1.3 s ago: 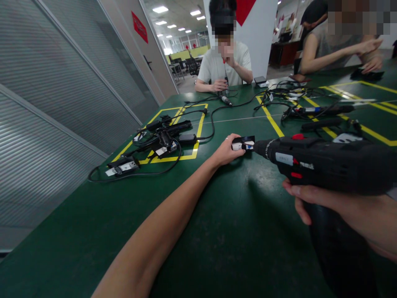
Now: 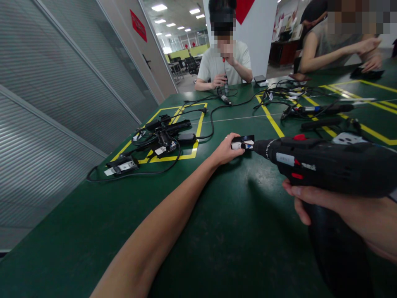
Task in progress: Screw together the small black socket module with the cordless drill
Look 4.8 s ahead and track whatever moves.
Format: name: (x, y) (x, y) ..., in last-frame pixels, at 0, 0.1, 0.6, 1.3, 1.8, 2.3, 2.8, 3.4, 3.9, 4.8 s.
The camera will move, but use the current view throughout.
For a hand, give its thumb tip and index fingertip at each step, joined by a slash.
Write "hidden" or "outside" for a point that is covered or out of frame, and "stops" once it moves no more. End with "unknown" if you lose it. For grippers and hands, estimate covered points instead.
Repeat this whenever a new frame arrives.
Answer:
black and red cordless drill: hidden hidden hidden (326, 176) (326, 178) (326, 180) (330, 178) (330, 179) (333, 180) (328, 177)

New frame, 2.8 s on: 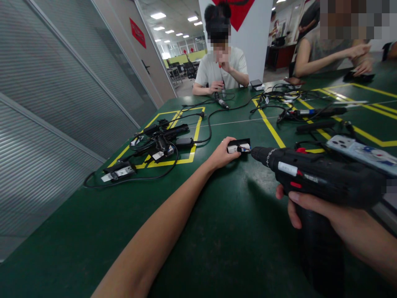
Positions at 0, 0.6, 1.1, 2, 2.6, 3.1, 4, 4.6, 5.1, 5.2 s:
right hand: (286, 188)/(280, 172) (286, 189)/(280, 164) (287, 190)/(280, 169) (288, 188)/(284, 188) (287, 189)/(281, 194) (285, 188)/(285, 192) (286, 187)/(285, 192) (284, 188)/(283, 194) (285, 188)/(282, 191) (285, 188)/(282, 188)

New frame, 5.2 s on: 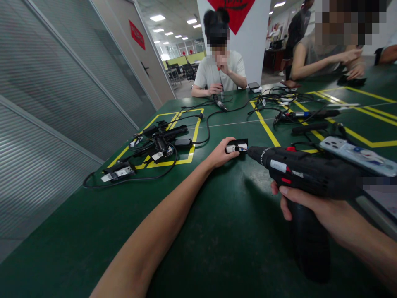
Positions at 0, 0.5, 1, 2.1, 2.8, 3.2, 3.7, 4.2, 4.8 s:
black and red cordless drill: (308, 178) (308, 178) (309, 180) (307, 181) (309, 181) (308, 180) (307, 179) (305, 163) (296, 179)
right hand: (279, 184)/(277, 185) (279, 185)/(277, 184) (281, 188)/(276, 191) (280, 190)/(277, 193) (282, 189)/(276, 191) (282, 188)/(277, 191) (281, 188)/(277, 190) (272, 180)/(275, 190) (269, 187)/(272, 195)

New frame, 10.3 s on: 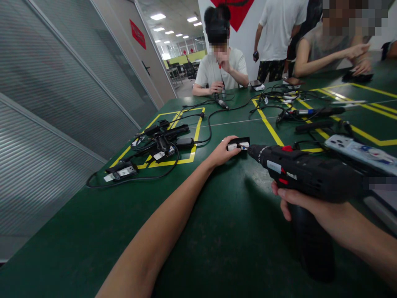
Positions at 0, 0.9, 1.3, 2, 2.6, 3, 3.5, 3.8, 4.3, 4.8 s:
black and red cordless drill: (305, 180) (305, 179) (305, 179) (314, 174) (310, 178) (308, 180) stops
right hand: (276, 187)/(277, 193) (275, 186)/(276, 194) (274, 185)/(274, 194) (279, 185)/(276, 181) (278, 185)/(278, 197) (276, 188)/(282, 206) (276, 189)/(280, 206) (275, 188)/(275, 196) (276, 188)/(275, 197) (276, 185)/(276, 193)

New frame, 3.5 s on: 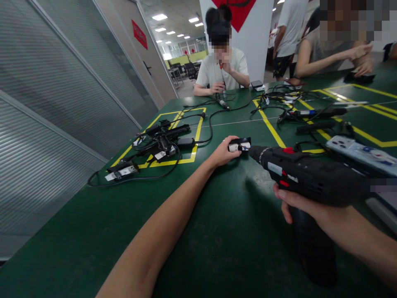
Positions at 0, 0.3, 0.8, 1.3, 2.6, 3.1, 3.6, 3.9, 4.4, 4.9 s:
right hand: (277, 190)/(281, 206) (275, 189)/(276, 197) (277, 189)/(276, 198) (277, 186)/(276, 193) (278, 187)/(277, 195) (277, 187)/(278, 202) (277, 186)/(276, 192) (278, 186)/(278, 196) (277, 186)/(286, 208) (277, 185)/(276, 193)

